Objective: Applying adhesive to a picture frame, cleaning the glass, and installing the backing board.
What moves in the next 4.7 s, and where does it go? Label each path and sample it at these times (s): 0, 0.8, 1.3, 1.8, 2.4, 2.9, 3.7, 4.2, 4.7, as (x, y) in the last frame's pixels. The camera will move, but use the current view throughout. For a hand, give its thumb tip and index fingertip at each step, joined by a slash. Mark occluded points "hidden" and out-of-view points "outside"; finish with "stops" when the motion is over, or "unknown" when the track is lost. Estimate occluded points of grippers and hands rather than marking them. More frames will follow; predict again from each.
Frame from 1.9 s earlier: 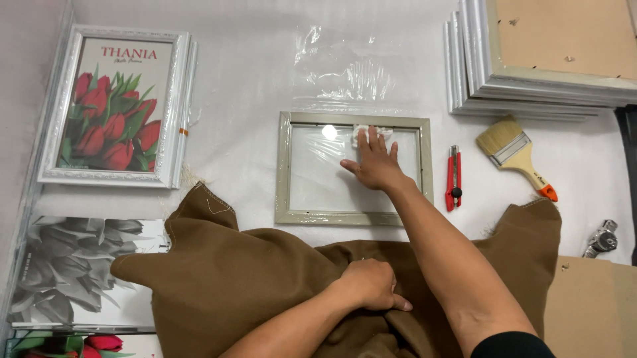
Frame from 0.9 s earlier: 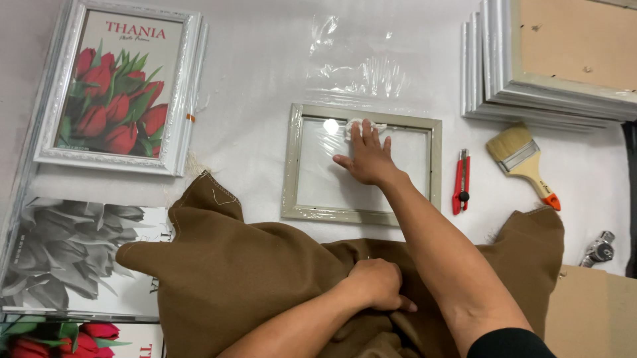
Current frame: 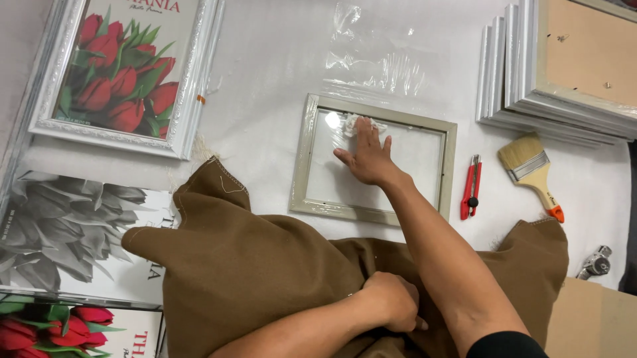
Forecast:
crumpled white tissue: (362, 125) (349, 134) (332, 176) (329, 138) (433, 144) (419, 208) (382, 183) (370, 134) (381, 188)
left hand: (420, 324)/(397, 315) (422, 320)/(404, 308) (427, 337)/(402, 326) (416, 323)/(408, 316) (424, 335)/(387, 321) (420, 333)/(388, 318) (419, 327)/(393, 313) (420, 323)/(401, 310) (413, 325)/(390, 308)
right hand: (338, 153)/(360, 122) (320, 159)/(341, 130) (301, 201)/(324, 169) (301, 159)/(320, 134) (409, 162)/(423, 138) (399, 229)/(415, 201) (361, 207)/(376, 176) (341, 154)/(363, 125) (356, 210)/(372, 179)

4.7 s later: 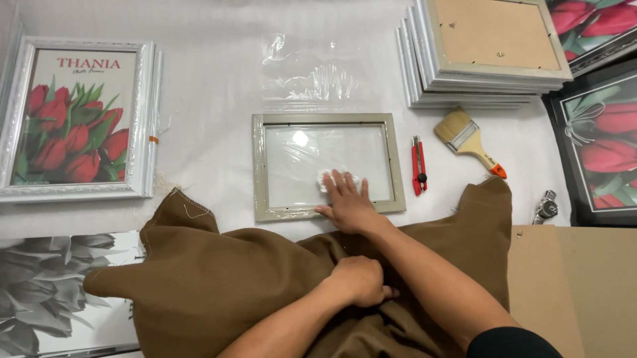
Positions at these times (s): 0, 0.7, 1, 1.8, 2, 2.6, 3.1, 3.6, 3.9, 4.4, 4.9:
crumpled white tissue: (337, 181) (440, 172) (442, 167) stops
wide paintbrush with orange-tipped handle: (468, 140) (468, 140) (465, 134) (481, 124) (440, 146) (280, 130) (276, 145) (440, 134) (352, 177) (294, 180) (430, 146)
left hand: (390, 291)/(369, 284) (395, 288)/(368, 297) (398, 278)/(376, 292) (398, 279)/(375, 293) (393, 283)/(371, 294) (393, 286)/(389, 282) (395, 283)/(378, 288) (401, 282)/(378, 291) (406, 280)/(377, 284) (402, 276)/(378, 283) (400, 279)/(379, 289)
right hand: (317, 206)/(326, 175) (417, 174)/(434, 163) (483, 153)/(484, 151) (511, 130)/(521, 126) (487, 119)/(485, 117) (281, 113)/(285, 115) (297, 138)/(302, 138) (439, 142)/(441, 141) (348, 178)/(353, 179) (312, 170)/(310, 166) (432, 141)/(437, 141)

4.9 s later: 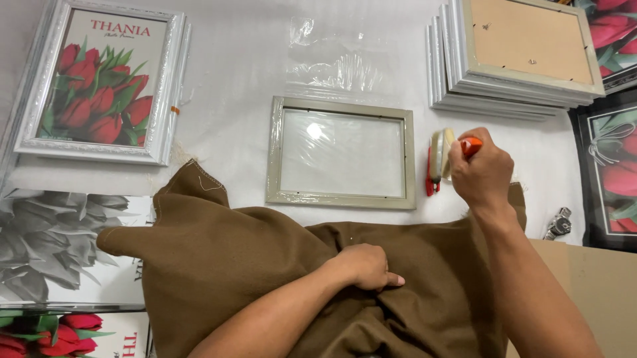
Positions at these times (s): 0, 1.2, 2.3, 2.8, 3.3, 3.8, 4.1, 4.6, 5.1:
wide paintbrush with orange-tipped handle: (449, 153) (419, 110) (360, 144) (353, 129) (314, 196) (284, 127) (306, 191) (407, 188) (422, 173)
left hand: (400, 281)/(377, 287) (400, 282)/(375, 292) (401, 281)/(373, 290) (401, 280)/(371, 284) (398, 275)/(382, 275) (404, 270)/(381, 277) (396, 276)/(380, 274) (291, 216)/(270, 204) (284, 184)/(268, 177)
right hand: (453, 146)/(458, 148) (432, 128)/(429, 116) (361, 160)/(362, 150) (361, 141)/(359, 132) (323, 202)/(322, 197) (283, 134)/(290, 127) (313, 181)/(312, 186) (422, 178)/(418, 185) (426, 161)/(429, 172)

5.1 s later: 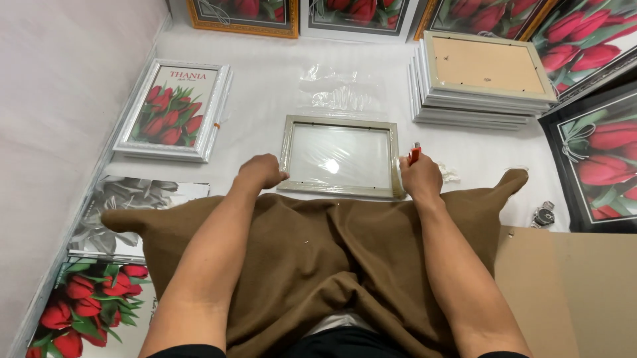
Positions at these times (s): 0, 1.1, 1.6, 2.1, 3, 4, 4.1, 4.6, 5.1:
wide paintbrush with orange-tipped handle: (402, 173) (410, 150) (291, 114) (440, 128) (329, 121) (338, 160) (356, 161) (381, 141) (385, 128)
left hand: (284, 179)/(273, 175) (282, 197)/(279, 190) stops
right hand: (405, 162)/(409, 172) (423, 136)/(421, 146) (298, 103)/(300, 115) (444, 120)/(444, 127) (345, 108)/(340, 112) (321, 167)/(322, 162) (335, 166)/(336, 165) (363, 136)/(362, 137) (380, 147)/(378, 141)

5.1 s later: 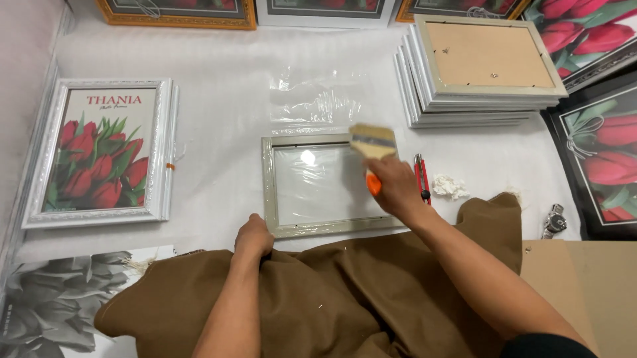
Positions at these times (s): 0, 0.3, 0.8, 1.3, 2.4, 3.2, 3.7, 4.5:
wide paintbrush with orange-tipped handle: (373, 152) (368, 163) (336, 159) (288, 158) (472, 163) (451, 149) hidden hidden
left hand: (270, 237)/(260, 229) (268, 237)/(258, 227) (265, 237)/(257, 227) (263, 238)/(257, 225) (266, 237)/(257, 231) (243, 228)/(230, 222) outside outside
right hand: (370, 175)/(367, 168) (372, 184)/(362, 174) (340, 184)/(328, 175) (287, 176)/(281, 167) (525, 177)/(501, 174) (460, 162)/(462, 150) outside outside

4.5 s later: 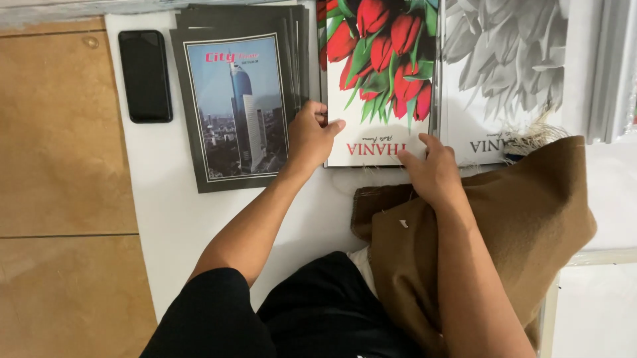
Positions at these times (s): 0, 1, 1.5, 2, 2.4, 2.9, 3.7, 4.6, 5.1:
red tulip THANIA insert sheet with brown back: (378, 80) (376, 98) (599, 335) outside outside outside outside outside outside
left hand: (341, 123)/(325, 112) (319, 108)/(309, 91) (609, 290)/outside outside outside outside outside outside outside
right hand: (399, 153)/(421, 137) (458, 154)/(465, 134) outside outside outside outside outside outside outside

